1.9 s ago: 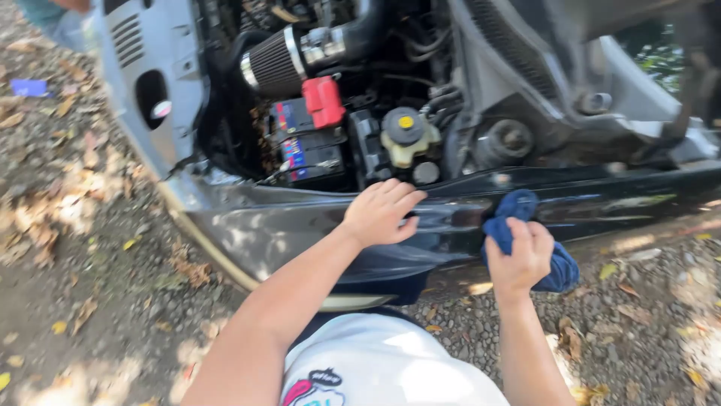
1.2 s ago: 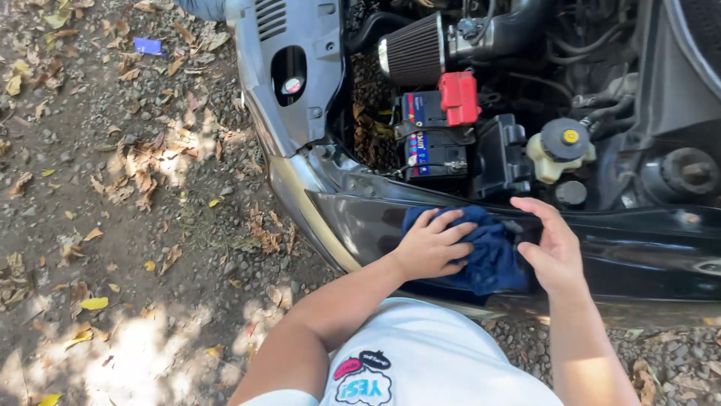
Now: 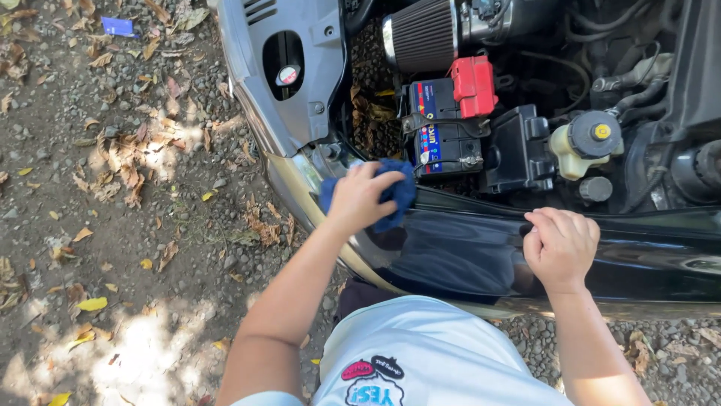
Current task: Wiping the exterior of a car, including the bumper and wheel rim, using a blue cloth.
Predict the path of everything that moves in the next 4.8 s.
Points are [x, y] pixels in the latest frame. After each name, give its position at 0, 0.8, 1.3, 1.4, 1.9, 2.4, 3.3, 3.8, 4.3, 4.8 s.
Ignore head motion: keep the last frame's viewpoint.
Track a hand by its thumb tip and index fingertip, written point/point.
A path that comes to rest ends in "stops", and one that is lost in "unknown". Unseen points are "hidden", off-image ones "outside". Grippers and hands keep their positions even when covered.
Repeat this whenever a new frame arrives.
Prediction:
blue cloth: [377, 194] [300, 158] [300, 158] [298, 157] [271, 150] [278, 114] [290, 91] [317, 54] [301, 124] [366, 187]
left hand: [395, 204]/[403, 178] [305, 184]/[294, 160] [299, 176]/[287, 154] [296, 173]/[287, 153] [261, 152]/[254, 140] [282, 124]/[274, 101] [292, 92]/[293, 67] [330, 54]/[342, 35] [311, 134]/[314, 122] [380, 215]/[384, 195]

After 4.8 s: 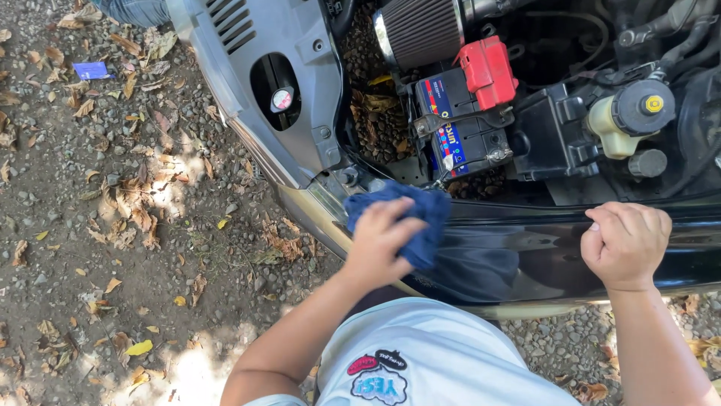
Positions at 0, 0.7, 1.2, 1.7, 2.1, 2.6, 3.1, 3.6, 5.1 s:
blue cloth: [403, 220] [293, 154] [310, 144] [317, 144] [319, 145] [321, 167] [409, 231] [356, 220] [475, 253]
left hand: [424, 247]/[425, 225] [285, 175]/[282, 164] [343, 161]/[348, 143] [347, 155]/[346, 139] [344, 157]/[347, 135] [335, 177]/[335, 153] [425, 266]/[442, 241] [369, 235]/[359, 218] [454, 303]/[464, 253]
right hand: [607, 225]/[589, 216] [606, 225]/[590, 215] [604, 224]/[588, 214] [605, 224]/[589, 214] [605, 223]/[589, 214] [605, 224]/[590, 214] [607, 225]/[591, 215] [605, 225]/[590, 214] [480, 250]/[468, 210]

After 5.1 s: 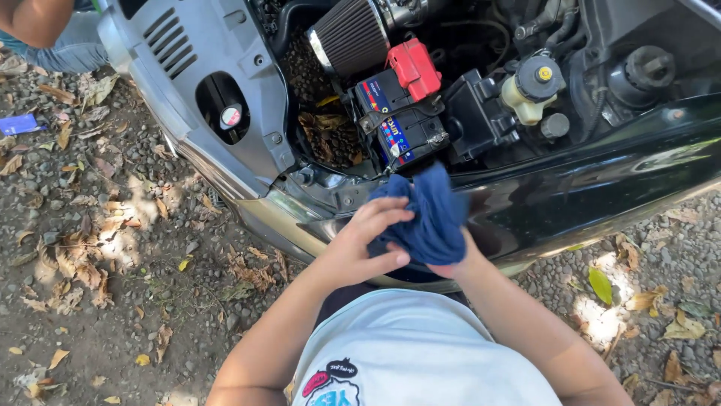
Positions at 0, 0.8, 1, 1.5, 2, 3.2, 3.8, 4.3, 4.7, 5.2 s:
blue cloth: [425, 217] [593, 136] [478, 177] [463, 202] [706, 128] [333, 236] [407, 265] [454, 243] [512, 198] [649, 147]
left hand: [412, 261]/[413, 214] [393, 186]/[389, 180] [392, 185]/[389, 180] [390, 184]/[390, 180] [383, 185]/[388, 180] [394, 178]/[389, 182] [398, 183]/[388, 181] [363, 226]/[365, 218] [387, 261]/[379, 255] [471, 220]/[476, 186]
right hand: [430, 215]/[415, 186] [603, 145]/[614, 121] [439, 212]/[463, 188] [431, 244]/[436, 214] [674, 150]/outside [332, 265]/[319, 255] [420, 297]/[398, 285] [457, 273]/[458, 249] [479, 233]/[493, 216] [620, 171]/[659, 157]

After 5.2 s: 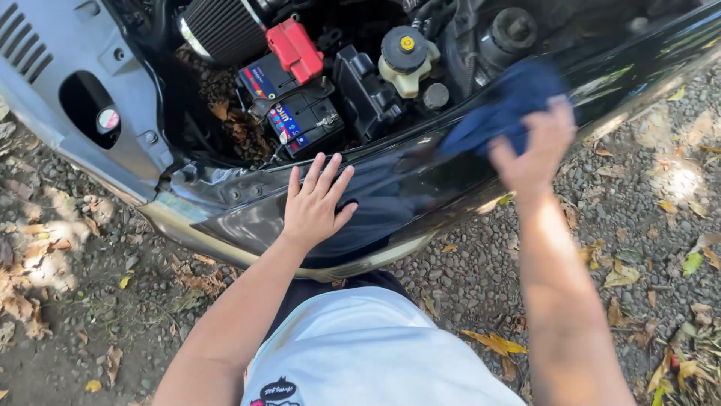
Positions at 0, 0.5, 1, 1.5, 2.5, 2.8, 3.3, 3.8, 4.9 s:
blue cloth: [513, 109] [407, 193] [641, 35] [338, 203] [190, 208] [249, 190] [211, 208] [250, 253] [609, 77]
left hand: [356, 202]/[353, 167] [354, 205]/[354, 167] [356, 198]/[354, 166] [329, 214]/[310, 178] [192, 217]/[168, 208] [261, 214]/[241, 188] [221, 218]/[191, 214] [258, 265]/[233, 263] [352, 196]/[345, 170]
right hand: [493, 137]/[522, 119] [389, 223]/[412, 200] [624, 43]/[669, 31] [379, 198]/[367, 193] [408, 145]/[418, 128] [406, 145]/[416, 127] [404, 144]/[413, 127] [407, 147]/[415, 129] [614, 87]/[636, 69]

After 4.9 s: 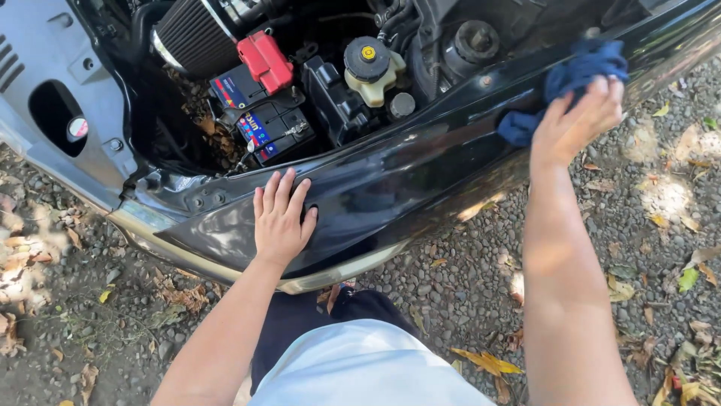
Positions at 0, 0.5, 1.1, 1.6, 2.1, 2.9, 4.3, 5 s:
blue cloth: [569, 88] [467, 149] [538, 95] [538, 84] [496, 116] [448, 141] [211, 232] [153, 224]
left hand: [314, 208]/[307, 181] [314, 208]/[307, 183] [312, 209]/[307, 184] [310, 211]/[305, 187] [312, 212]/[307, 185] [310, 214]/[303, 185] [228, 262]/[207, 240] [143, 248]/[132, 229]
right hand: [574, 98]/[594, 79] [475, 152]/[474, 163] [539, 22]/[563, 38] [541, 46]/[588, 31] [455, 98]/[473, 100] [349, 150]/[371, 144] [313, 173]/[325, 154] [320, 171]/[325, 157]

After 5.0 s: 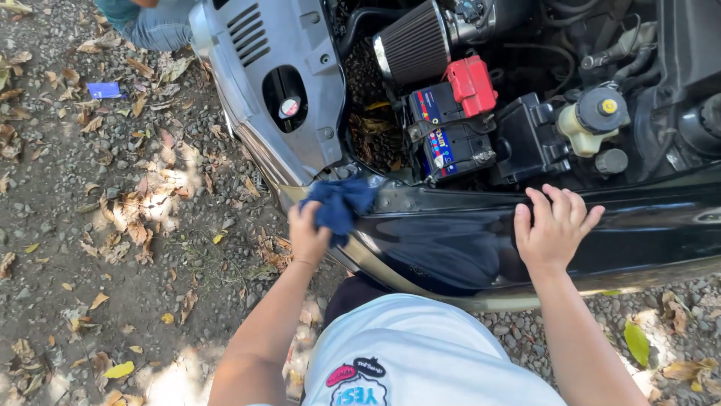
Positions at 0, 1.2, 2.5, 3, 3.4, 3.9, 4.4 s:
blue cloth: [338, 204] [314, 88] [448, 71] [474, 89] [476, 83] [470, 94] [503, 136]
left hand: [325, 223]/[321, 204] [320, 86]/[322, 70] [463, 89]/[470, 80] [491, 104]/[494, 106] [500, 101]/[500, 104] [477, 109]/[481, 108] [484, 109]/[499, 95]

